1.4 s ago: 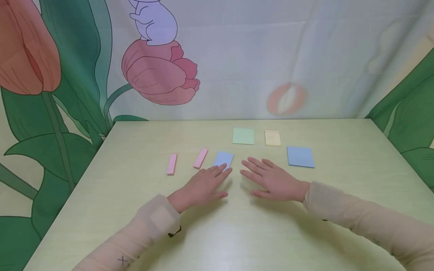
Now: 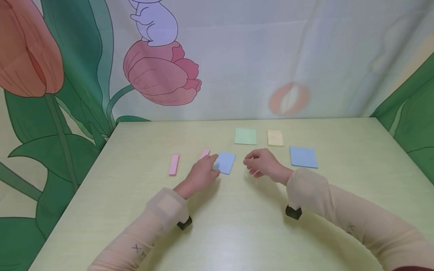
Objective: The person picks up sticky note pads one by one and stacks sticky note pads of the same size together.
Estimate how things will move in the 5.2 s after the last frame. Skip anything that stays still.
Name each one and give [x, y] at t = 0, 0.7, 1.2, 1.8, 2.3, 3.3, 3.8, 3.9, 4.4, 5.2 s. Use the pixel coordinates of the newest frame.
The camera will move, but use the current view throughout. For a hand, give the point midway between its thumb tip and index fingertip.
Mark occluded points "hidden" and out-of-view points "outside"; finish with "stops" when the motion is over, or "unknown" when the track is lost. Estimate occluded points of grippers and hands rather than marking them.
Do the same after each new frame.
small blue sticky note pad: [224, 163] [224, 163] [224, 163] [225, 163] [225, 164] [226, 172] [227, 174] stops
left hand: [213, 160] [212, 157] [211, 159] [212, 163] [212, 162] [212, 168] stops
right hand: [236, 159] [232, 155] [228, 156] [227, 157] [227, 160] [227, 167] [227, 169] [227, 169] [227, 169] [241, 169]

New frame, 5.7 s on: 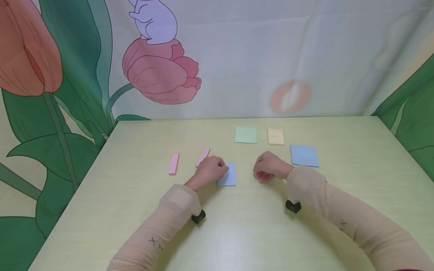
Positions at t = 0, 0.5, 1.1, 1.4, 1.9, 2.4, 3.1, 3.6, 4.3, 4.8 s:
left hand: [219, 167] [223, 167] [231, 165] [236, 166] [239, 167] [244, 167] [252, 166] [258, 164] [262, 163] [263, 164]
right hand: [245, 168] [249, 166] [257, 160] [262, 157] [268, 154] [276, 149] [285, 147] [292, 145] stops

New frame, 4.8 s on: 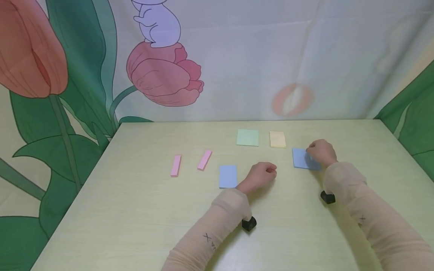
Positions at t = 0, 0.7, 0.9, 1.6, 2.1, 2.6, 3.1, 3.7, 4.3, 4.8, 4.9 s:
large blue square sticky note pad: [307, 159] [304, 161] [304, 163] [302, 165] [301, 165] [299, 167] [294, 172] [290, 176] [284, 181] [278, 183] [277, 183]
left hand: [265, 167] [265, 167] [265, 167] [272, 166] [276, 166] [275, 168] [270, 169] [265, 172] [257, 175] [252, 177] [252, 177]
right hand: [294, 148] [293, 151] [291, 152] [295, 154] [296, 156] [296, 158] [291, 162] [287, 166] [280, 170] [276, 172] [275, 172]

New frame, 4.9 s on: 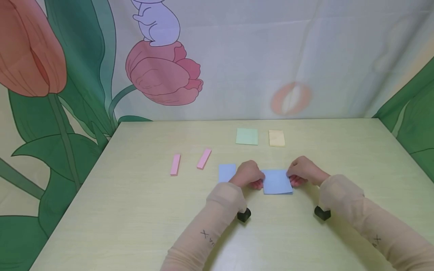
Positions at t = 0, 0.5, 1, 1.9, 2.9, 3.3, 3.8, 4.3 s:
left hand: [251, 176] [249, 176] [246, 176] [247, 176] [248, 164] [252, 160] [251, 154] [257, 153]
right hand: [275, 171] [272, 171] [270, 172] [270, 172] [273, 164] [275, 156] [275, 150] [274, 146]

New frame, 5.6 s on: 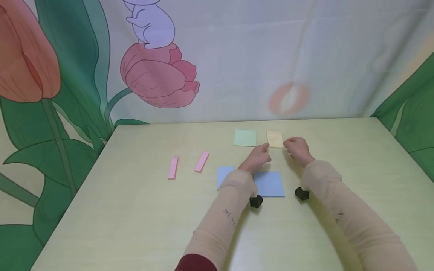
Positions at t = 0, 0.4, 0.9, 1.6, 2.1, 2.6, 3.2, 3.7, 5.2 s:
small yellow sticky note pad: [275, 139] [275, 138] [275, 140] [277, 148] [277, 153] [277, 153] [277, 154] [277, 157] [275, 159]
left hand: [259, 149] [259, 147] [260, 150] [259, 151] [259, 154] [256, 147] [258, 150] [258, 151] [254, 161]
right hand: [273, 142] [272, 141] [273, 144] [274, 149] [274, 153] [275, 145] [273, 146] [272, 148] [269, 150]

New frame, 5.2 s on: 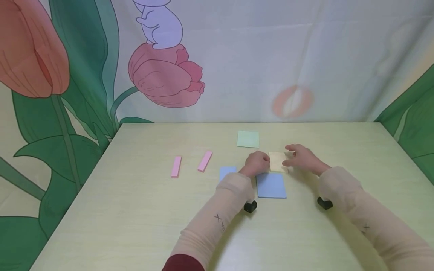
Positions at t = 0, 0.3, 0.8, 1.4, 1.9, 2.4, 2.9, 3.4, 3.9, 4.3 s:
left hand: [257, 163] [257, 163] [257, 164] [257, 164] [257, 164] [257, 163] [255, 162] [254, 161] [255, 157] [250, 154]

